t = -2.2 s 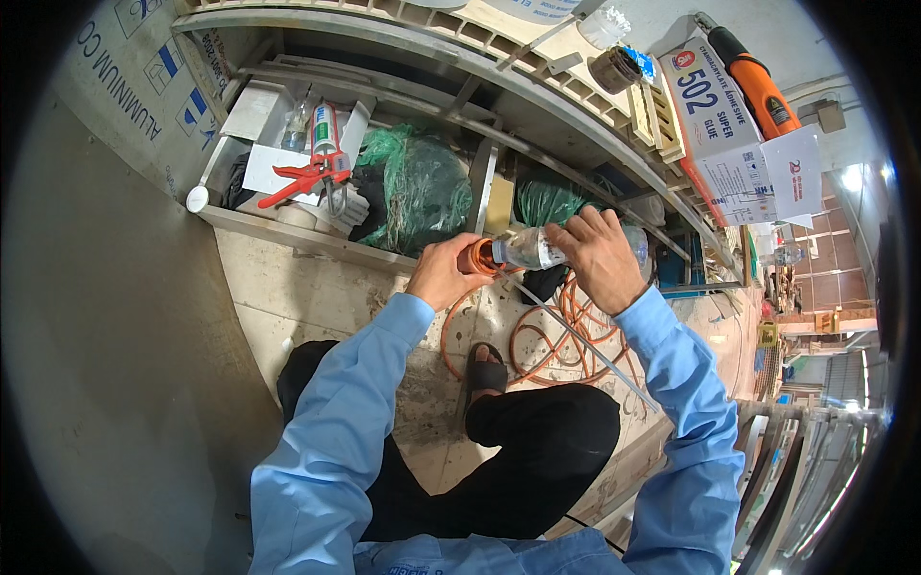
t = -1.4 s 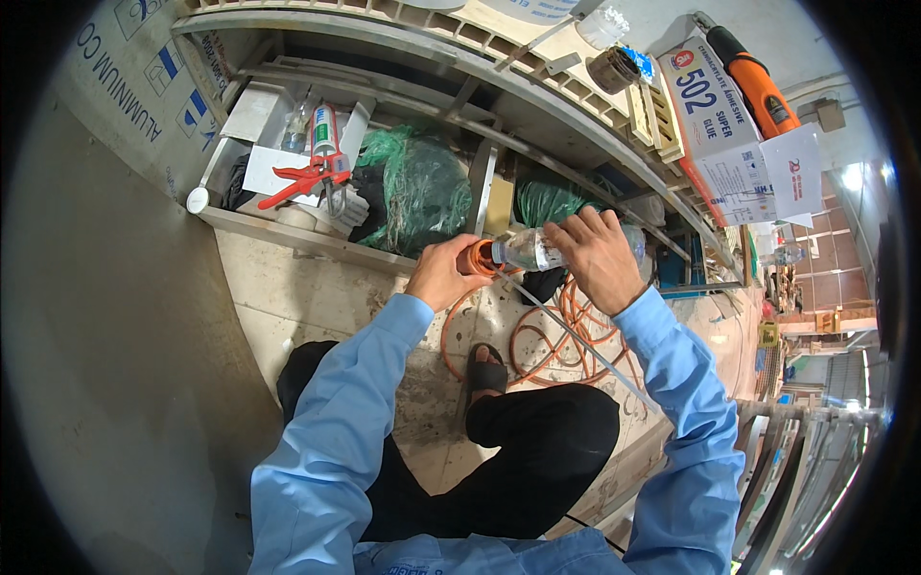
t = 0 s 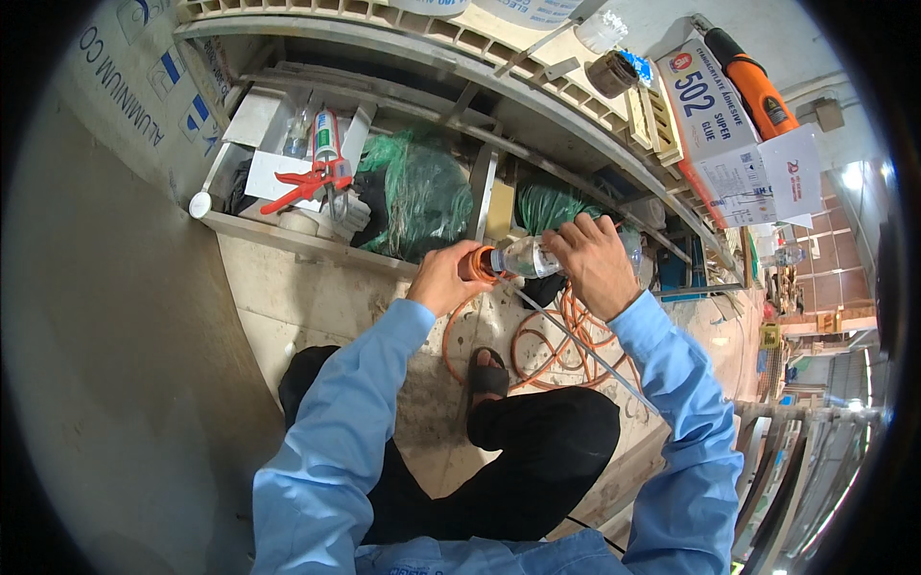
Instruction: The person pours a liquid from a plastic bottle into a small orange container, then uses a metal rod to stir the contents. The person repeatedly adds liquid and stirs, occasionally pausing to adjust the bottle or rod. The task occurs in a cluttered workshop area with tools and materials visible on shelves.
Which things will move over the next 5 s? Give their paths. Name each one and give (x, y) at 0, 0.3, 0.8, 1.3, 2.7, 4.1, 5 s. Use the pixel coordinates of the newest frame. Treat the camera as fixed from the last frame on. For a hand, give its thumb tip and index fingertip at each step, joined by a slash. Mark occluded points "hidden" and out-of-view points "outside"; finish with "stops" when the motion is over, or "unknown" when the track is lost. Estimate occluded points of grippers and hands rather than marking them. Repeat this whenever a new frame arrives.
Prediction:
small jar of orange paste: (476, 266) (469, 263) (442, 259) (454, 258) (471, 264) stops
clear plastic bottle with blue cap: (554, 256) (549, 254) (537, 289) (518, 299) stops
long flat metal rod: (578, 341) (555, 335) (537, 338) (548, 330) (577, 278) (590, 270) (572, 286)
left hand: (488, 288)/(481, 246) (477, 283)/(471, 242) (456, 283)/(442, 242) (465, 280)/(450, 243) (478, 286)/(470, 244) stops
right hand: (563, 258)/(552, 241) (530, 280)/(544, 241) (516, 296)/(537, 283) (523, 320)/(564, 298) (533, 272)/(524, 268) (535, 264)/(533, 267) (513, 268)/(507, 267)

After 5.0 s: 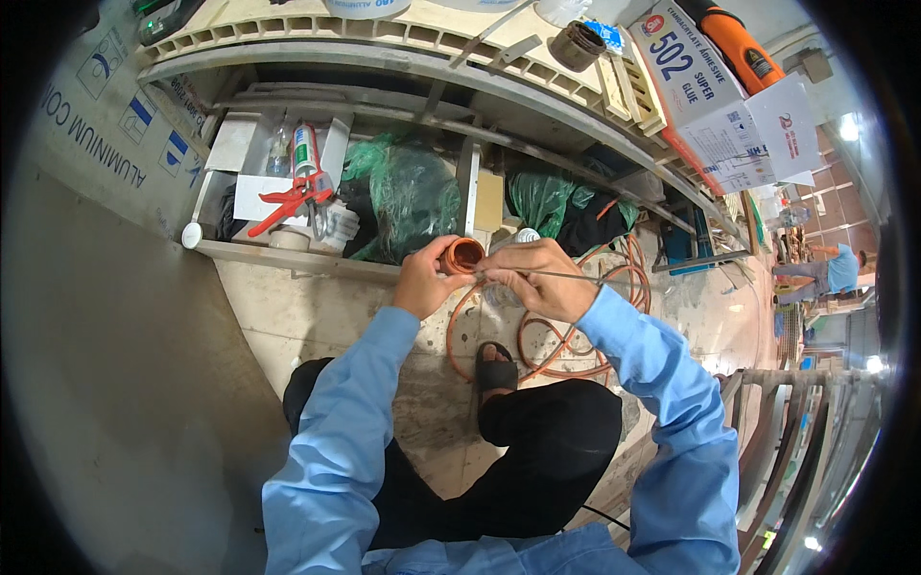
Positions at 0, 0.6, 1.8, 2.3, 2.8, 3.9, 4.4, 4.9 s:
long flat metal rod: (561, 275) (584, 235) (614, 250) (605, 257) (585, 205) (591, 239) (586, 254) (581, 233)
right hand: (497, 263)/(492, 262) (513, 250)/(504, 252) (521, 260)/(511, 253) (522, 261)/(516, 259) (503, 244)/(504, 253) (506, 248)/(500, 246) (495, 267)/(491, 264) (510, 248)/(503, 248)

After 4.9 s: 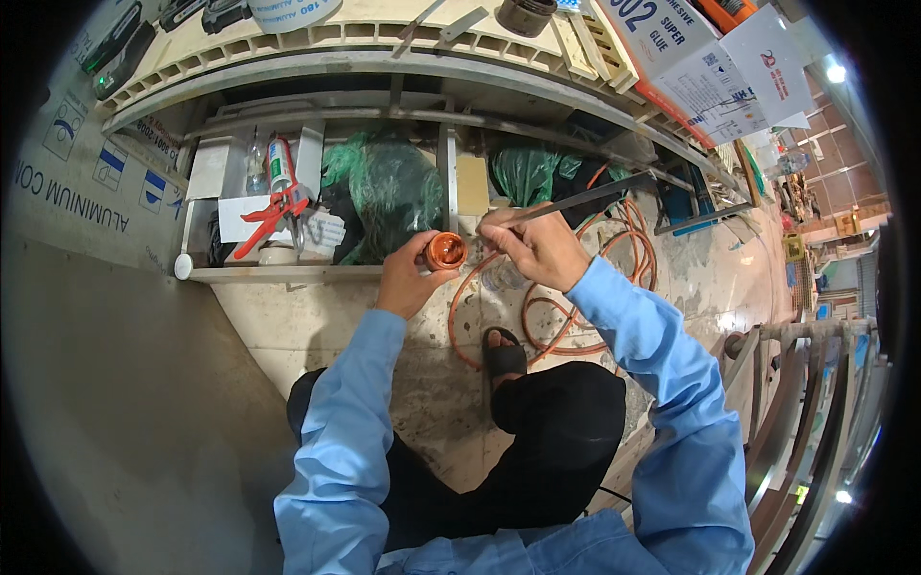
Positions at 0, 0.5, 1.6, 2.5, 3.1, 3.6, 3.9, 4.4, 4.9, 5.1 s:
small jar of orange paste: (443, 252) (444, 250) (469, 329) (486, 320) stops
long flat metal rod: (553, 208) (563, 204) (568, 323) (619, 261) stops
black cloth: (571, 210) (571, 210) (571, 210) (660, 203) (630, 210) (639, 208) (642, 211) (641, 209) (625, 214) (613, 215)
left hand: (455, 274)/(442, 237) (457, 272)/(445, 235) (471, 343)/(467, 315) (530, 237)/(557, 199) (555, 242)/(575, 206) (548, 249)/(564, 199) (540, 232)/(558, 175) (539, 224)/(567, 176) (539, 216)/(571, 178) (552, 235)/(570, 182)
right hand: (489, 233)/(484, 233) (486, 227)/(484, 226) (507, 348)/(500, 322) (552, 270)/(553, 252) (554, 240)/(540, 239) (557, 234)/(541, 237) (586, 243)/(557, 243) (549, 246)/(549, 251) (546, 235)/(539, 229) (545, 232)/(546, 231)

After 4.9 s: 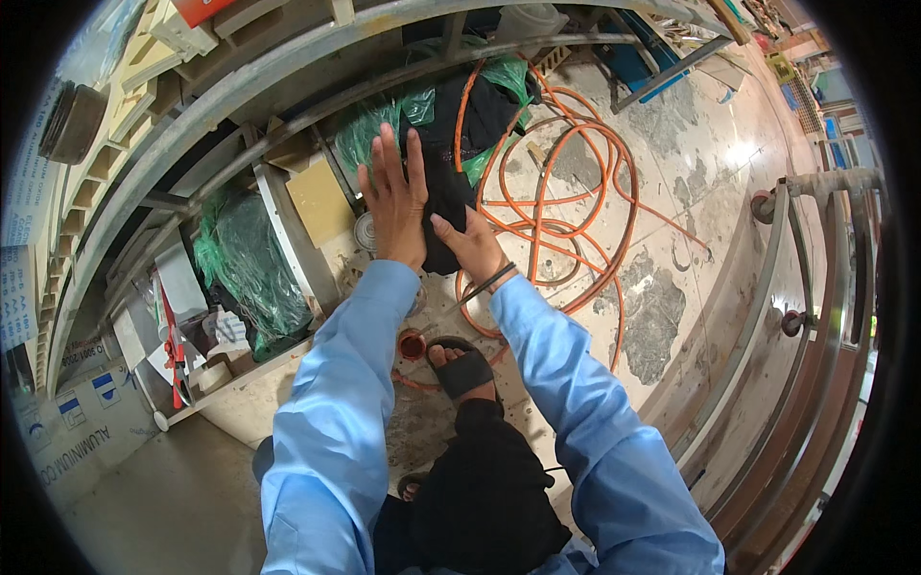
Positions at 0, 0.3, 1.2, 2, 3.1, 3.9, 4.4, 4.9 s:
small jar of orange paste: (412, 345) (412, 345) (412, 345) (423, 328) (293, 337) stops
long flat metal rod: (471, 295) (471, 295) (471, 295) (440, 382) (226, 403) (229, 419) (246, 479) (221, 456)
black cloth: (446, 206) (443, 201) (169, 490) stops
left hand: (413, 195)/(409, 134) (440, 210)/(409, 142) (404, 374)/(379, 352) (438, 334)/(415, 312) (329, 337)/(286, 313) stops
right hand: (429, 218)/(426, 207) (434, 208)/(441, 199) (472, 377)/(443, 342) (456, 330)/(453, 326) (289, 337)/(306, 329) (290, 338)/(307, 337) (284, 366)/(291, 350) (286, 364)/(293, 352)

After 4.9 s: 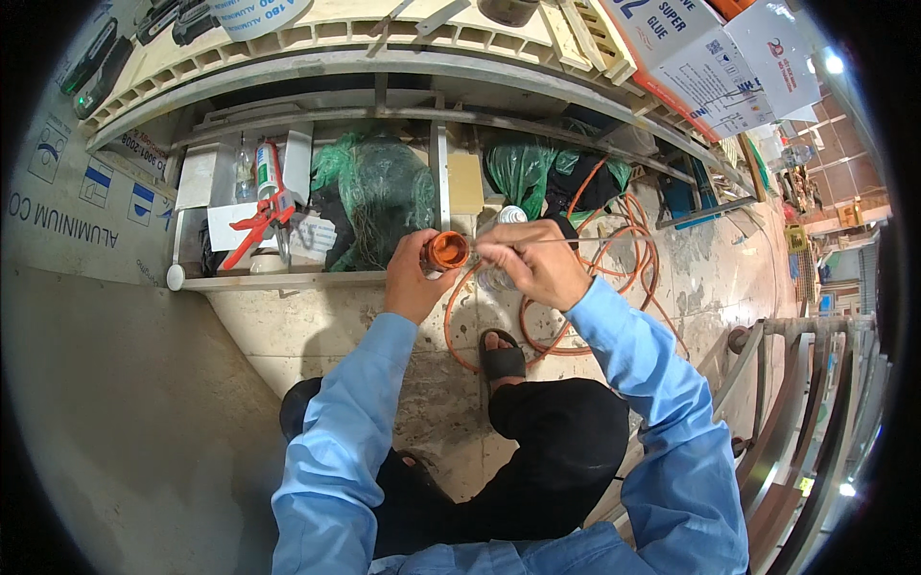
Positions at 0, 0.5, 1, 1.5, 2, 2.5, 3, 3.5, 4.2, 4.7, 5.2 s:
long flat metal rod: (554, 240) (569, 235) (566, 230) (574, 230) (567, 228) (566, 228) (566, 225) (576, 236) (564, 268) (562, 265) (565, 256)

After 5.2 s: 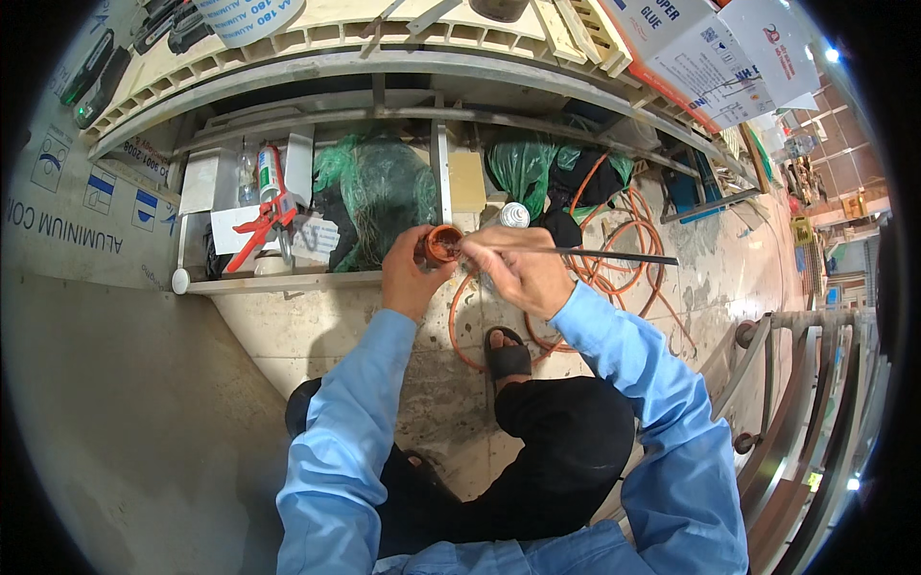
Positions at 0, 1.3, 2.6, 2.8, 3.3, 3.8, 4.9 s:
long flat metal rod: (566, 252) (564, 241) (560, 226) (555, 239) (555, 227) (554, 248) (595, 244)
right hand: (479, 249)/(477, 248) (486, 242)/(487, 245) (481, 237)/(480, 240) (485, 239)/(483, 242) (475, 245)/(472, 244) (472, 253)/(472, 256) (531, 238)/(524, 243)

